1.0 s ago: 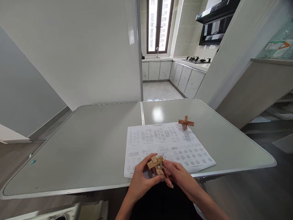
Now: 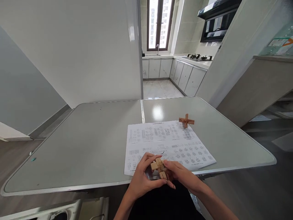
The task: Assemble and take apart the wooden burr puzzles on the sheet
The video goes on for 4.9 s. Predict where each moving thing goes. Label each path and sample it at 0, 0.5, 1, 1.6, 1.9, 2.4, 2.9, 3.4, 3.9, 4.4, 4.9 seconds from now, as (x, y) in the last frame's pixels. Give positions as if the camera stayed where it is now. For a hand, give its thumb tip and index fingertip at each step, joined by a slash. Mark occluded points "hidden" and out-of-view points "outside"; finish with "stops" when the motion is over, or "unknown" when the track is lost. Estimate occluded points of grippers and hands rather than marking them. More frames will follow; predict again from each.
light wooden burr puzzle: (159, 168) (159, 169) (158, 170) (174, 147) (192, 132) stops
left hand: (167, 182)/(164, 157) (167, 183)/(163, 160) (168, 186)/(164, 161) (164, 174)/(159, 150) (162, 169)/(163, 160) (142, 150)/(142, 146) (137, 147)/(137, 138) (135, 151)/(134, 142) (135, 151)/(135, 144) stops
right hand: (163, 160)/(160, 175) (163, 162)/(164, 185) (163, 162)/(166, 174) (178, 144)/(180, 151) (195, 132)/(196, 133) (195, 138)/(200, 137) (181, 145)/(180, 147) stops

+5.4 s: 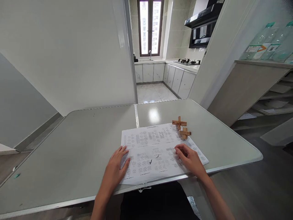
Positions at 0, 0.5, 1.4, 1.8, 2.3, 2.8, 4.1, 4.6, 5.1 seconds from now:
reddish wooden cross puzzle: (179, 123) (179, 123) (178, 122) (178, 122) (178, 122) (173, 124) (153, 166) (152, 165) (149, 163)
left hand: (129, 159)/(130, 151) (129, 159)/(130, 151) (129, 159)/(129, 152) (129, 159)/(129, 152) (129, 159)/(129, 152) (129, 160)/(129, 152) (161, 191)/(155, 155) (157, 182)/(151, 153) (155, 174)/(148, 149)
right hand: (176, 148)/(175, 151) (176, 148)/(175, 151) (173, 124)/(181, 117) (173, 125)/(177, 119) (173, 125)/(177, 120) (170, 126)/(172, 124) (161, 160)/(159, 165) (170, 151)/(165, 154) (167, 154)/(165, 155)

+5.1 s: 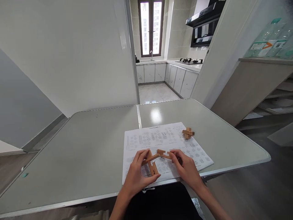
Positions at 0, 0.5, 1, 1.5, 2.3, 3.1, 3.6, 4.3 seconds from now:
reddish wooden cross puzzle: (152, 163) (154, 165) (155, 166) (156, 166) (152, 165) (148, 168) stops
reddish notched wooden slat: (164, 155) (156, 156) stops
reddish slotted wooden slat: hidden hidden hidden hidden (154, 153) (149, 158) (151, 155) (161, 143)
left hand: (158, 174)/(151, 149) (160, 181)/(151, 150) (161, 185)/(152, 151) (163, 189)/(154, 152) (151, 165)/(143, 150) (152, 164)/(153, 162) (153, 163)/(153, 166) (151, 163)/(148, 171)
right hand: (171, 154)/(169, 155) (166, 159)/(165, 157) (165, 166)/(160, 160) (164, 162)/(161, 161) (163, 157)/(160, 156) (157, 162)/(149, 156) (159, 159)/(152, 155) (166, 149)/(163, 145)

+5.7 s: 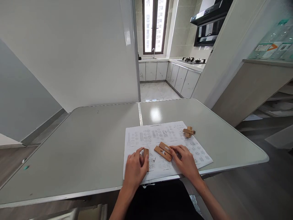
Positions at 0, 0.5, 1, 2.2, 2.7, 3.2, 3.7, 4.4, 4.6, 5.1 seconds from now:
light wooden burr puzzle: (189, 132) (189, 132) (189, 132) (189, 132) (189, 132) (189, 132) (189, 132) (167, 141) (161, 144) (157, 154)
reddish wooden cross puzzle: (146, 158) (148, 160) (160, 160) (130, 134) (127, 134) (130, 135) stops
reddish notched wooden slat: (163, 153) (159, 157) (162, 159) hidden hidden hidden hidden hidden hidden hidden
reddish slotted wooden slat: (167, 149) (163, 153) (165, 157) hidden hidden hidden hidden hidden hidden hidden
left hand: (147, 156)/(146, 149) (149, 156)/(147, 149) (166, 168)/(166, 154) (140, 133)/(139, 130) (140, 135)/(141, 132) (143, 138)/(145, 137) (143, 140)/(145, 140) (158, 149)/(156, 137) (168, 159)/(162, 137) (166, 162)/(159, 147)
right hand: (171, 150)/(169, 148) (168, 153)/(164, 151) (168, 153)/(163, 152) (169, 152)/(165, 152) (169, 152)/(165, 151) (173, 148)/(171, 145) (188, 133)/(193, 129) (173, 142)/(171, 141) (168, 149)/(165, 146) (171, 155)/(165, 148)

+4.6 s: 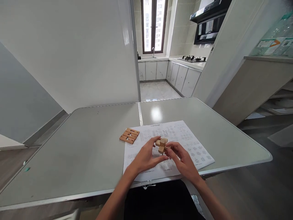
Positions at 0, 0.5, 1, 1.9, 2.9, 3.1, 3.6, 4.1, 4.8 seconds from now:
light wooden burr puzzle: (162, 145) (158, 155) (163, 161) (166, 158) (166, 162) (166, 164) (166, 165) (164, 163) (161, 162)
left hand: (169, 160)/(162, 137) (167, 163)/(159, 148) (170, 170)/(164, 155) (175, 174)/(166, 148) (176, 182)/(167, 153) (174, 180)/(168, 157) (173, 176)/(173, 162) (170, 164)/(172, 159) (161, 157)/(164, 153)
right hand: (169, 149)/(166, 147) (171, 156)/(165, 148) (171, 159)/(165, 157) (176, 154)/(170, 157) (175, 161)/(171, 159) (176, 162)/(171, 161) (173, 164)/(168, 159) (171, 165)/(164, 153) (167, 159)/(164, 151)

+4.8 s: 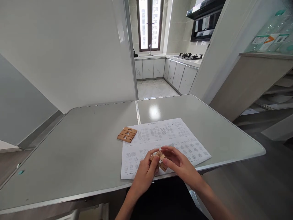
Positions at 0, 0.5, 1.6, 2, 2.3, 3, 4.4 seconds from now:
light wooden burr puzzle: (158, 160) (148, 155) (156, 157) (155, 148) (159, 149) (162, 151) (127, 148)
light notched wooden block: hidden hidden (163, 159) (173, 156) (169, 159) (168, 157) hidden
left hand: (158, 155)/(162, 151) (147, 152)/(150, 151) (162, 159)/(147, 143) (157, 152)/(155, 154) (157, 152)/(157, 152) (162, 153)/(160, 147) (128, 153)/(126, 138)
right hand: (164, 157)/(161, 149) (162, 158)/(162, 147) (165, 162)/(163, 159) (178, 151)/(175, 152) (174, 151)/(172, 154) (171, 149)/(170, 152) (172, 149)/(171, 152)

